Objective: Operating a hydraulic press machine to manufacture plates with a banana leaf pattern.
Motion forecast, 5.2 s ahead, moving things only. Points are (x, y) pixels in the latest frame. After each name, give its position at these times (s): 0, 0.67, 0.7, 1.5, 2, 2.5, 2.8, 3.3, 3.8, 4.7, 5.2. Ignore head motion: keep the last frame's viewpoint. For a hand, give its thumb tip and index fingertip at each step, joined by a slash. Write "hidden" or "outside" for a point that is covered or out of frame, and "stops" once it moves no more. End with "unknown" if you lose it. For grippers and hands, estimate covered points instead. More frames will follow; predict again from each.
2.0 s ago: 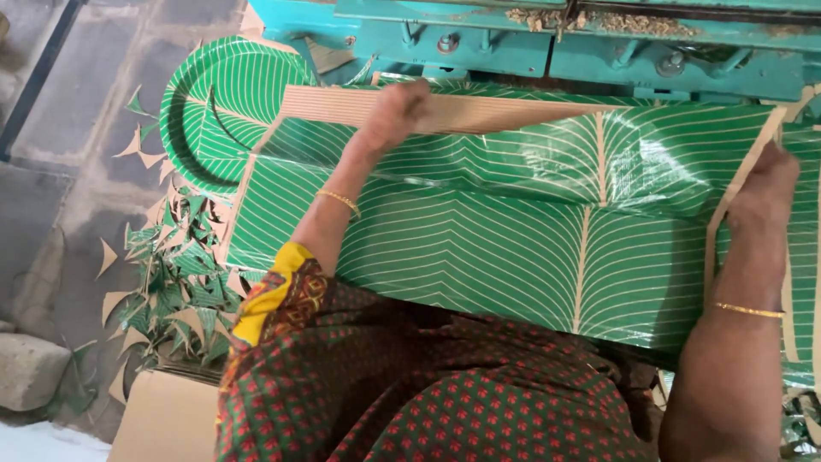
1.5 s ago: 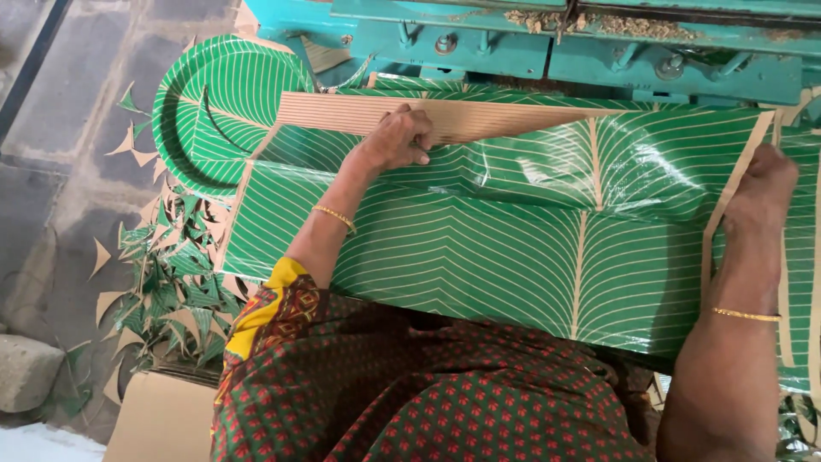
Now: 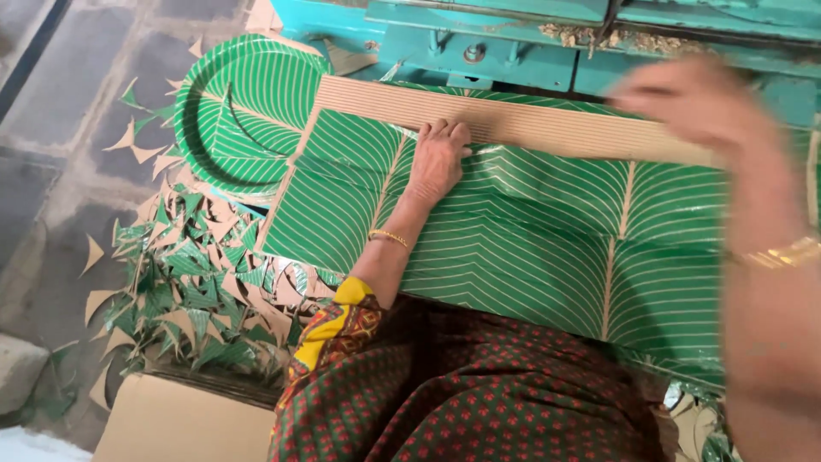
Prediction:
left hand: (469, 151)/(466, 139) (456, 143)/(464, 128) (456, 143)/(462, 129) (388, 136)/(396, 115) (388, 138)/(387, 126) (373, 137)/(380, 117) (361, 139)/(367, 125) (360, 130)/(357, 117) (358, 109)/(356, 96) (348, 99)/(334, 96) (404, 136)/(411, 86)
right hand: (633, 108)/(629, 101) (475, 131)/(468, 114) (475, 134)/(467, 115) (479, 141)/(468, 114) (448, 127)/(457, 114) (454, 126)/(461, 117) (437, 130)/(426, 112) (417, 149)/(405, 144) (423, 141)/(402, 133) (496, 149)/(451, 134) (483, 135)/(455, 128)

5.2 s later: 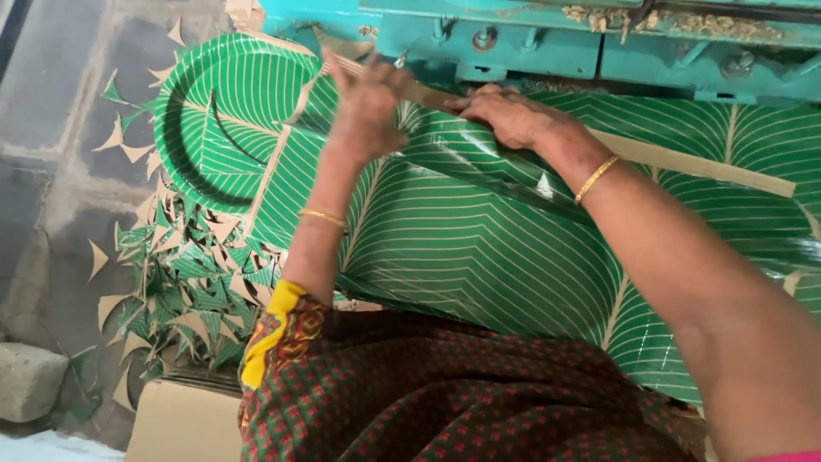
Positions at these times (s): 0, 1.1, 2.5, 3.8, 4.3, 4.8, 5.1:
green leaf-patterned paper sheet: (513, 218) (509, 207) (524, 202) (510, 201) (515, 196) (509, 232) (526, 266)
left hand: (397, 138)/(400, 78) (454, 113)/(442, 84) (545, 264)/(558, 214) (540, 214)/(527, 154) (545, 227)/(530, 163) (580, 185)/(594, 139) (581, 257)/(598, 239)
right hand: (489, 127)/(455, 120) (540, 143)/(538, 120) (548, 113)/(559, 82) (803, 144)/(803, 159) (782, 148)/(800, 145) (796, 251)/(793, 213) outside

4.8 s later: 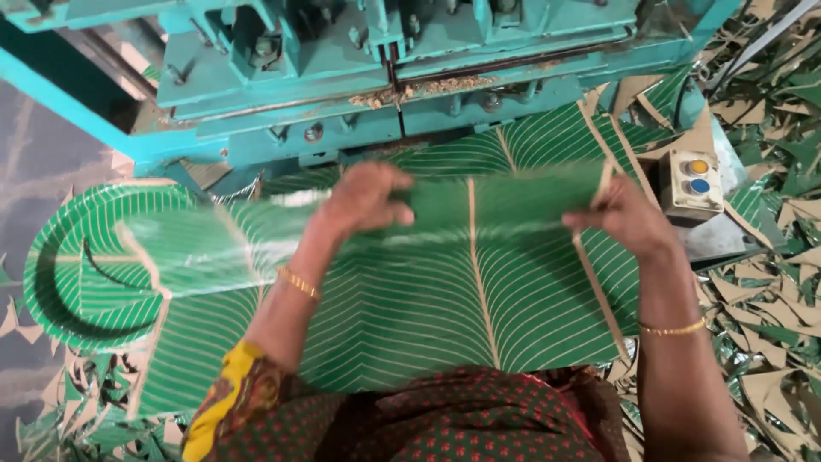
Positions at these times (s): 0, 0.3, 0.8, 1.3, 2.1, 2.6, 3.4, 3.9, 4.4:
green leaf-patterned paper sheet: (372, 276) (375, 294) (377, 292) (372, 292) (385, 215) (369, 21) (454, 226) (448, 260) (449, 267)
left hand: (409, 224)/(408, 189) (416, 275)/(423, 257) (405, 271)/(413, 253) (408, 267)/(413, 252) (372, 110)/(380, 22) outside (202, 296)/(191, 282) (229, 323)/(221, 317) (249, 313)/(238, 310)
right hand: (569, 227)/(555, 202) (617, 176)/(595, 174) (566, 130)/(572, 119) (570, 125)/(585, 112) outside/(763, 17) (554, 232)/(564, 139) unknown

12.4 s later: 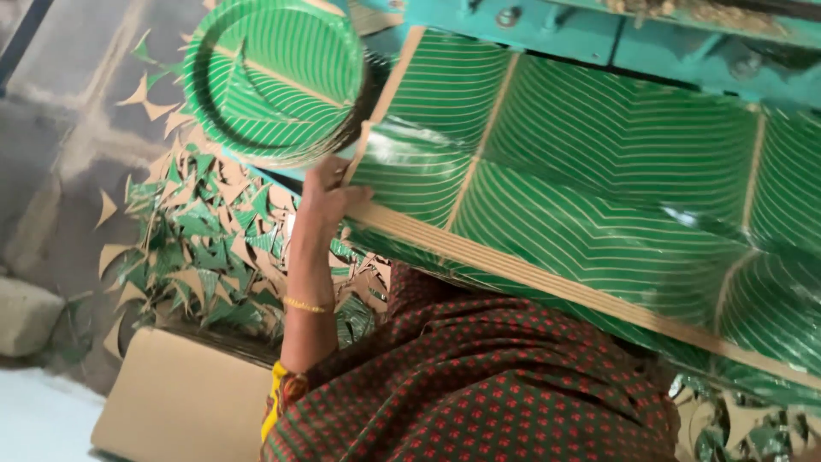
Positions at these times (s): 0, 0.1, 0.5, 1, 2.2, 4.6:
green leaf-patterned paper sheet: (603, 205) (602, 194) (600, 191) (587, 189) (571, 171) outside
stack of green leaf-patterned sheets: (590, 237) (595, 222) (596, 206) (585, 200) (574, 180) (608, 177)
left hand: (366, 186)/(358, 165) (364, 194)/(356, 169) (350, 214)/(348, 173) (373, 210)/(343, 193) (427, 233)/(379, 202) outside

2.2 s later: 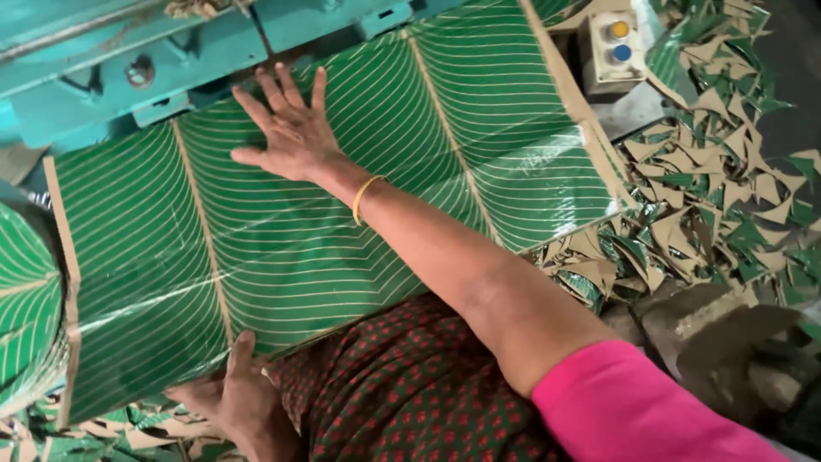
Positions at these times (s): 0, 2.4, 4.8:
green leaf-patterned paper sheet: (333, 193) outside outside
left hand: (247, 338)/(177, 348) outside unknown
right hand: (230, 148)/(235, 83) outside outside

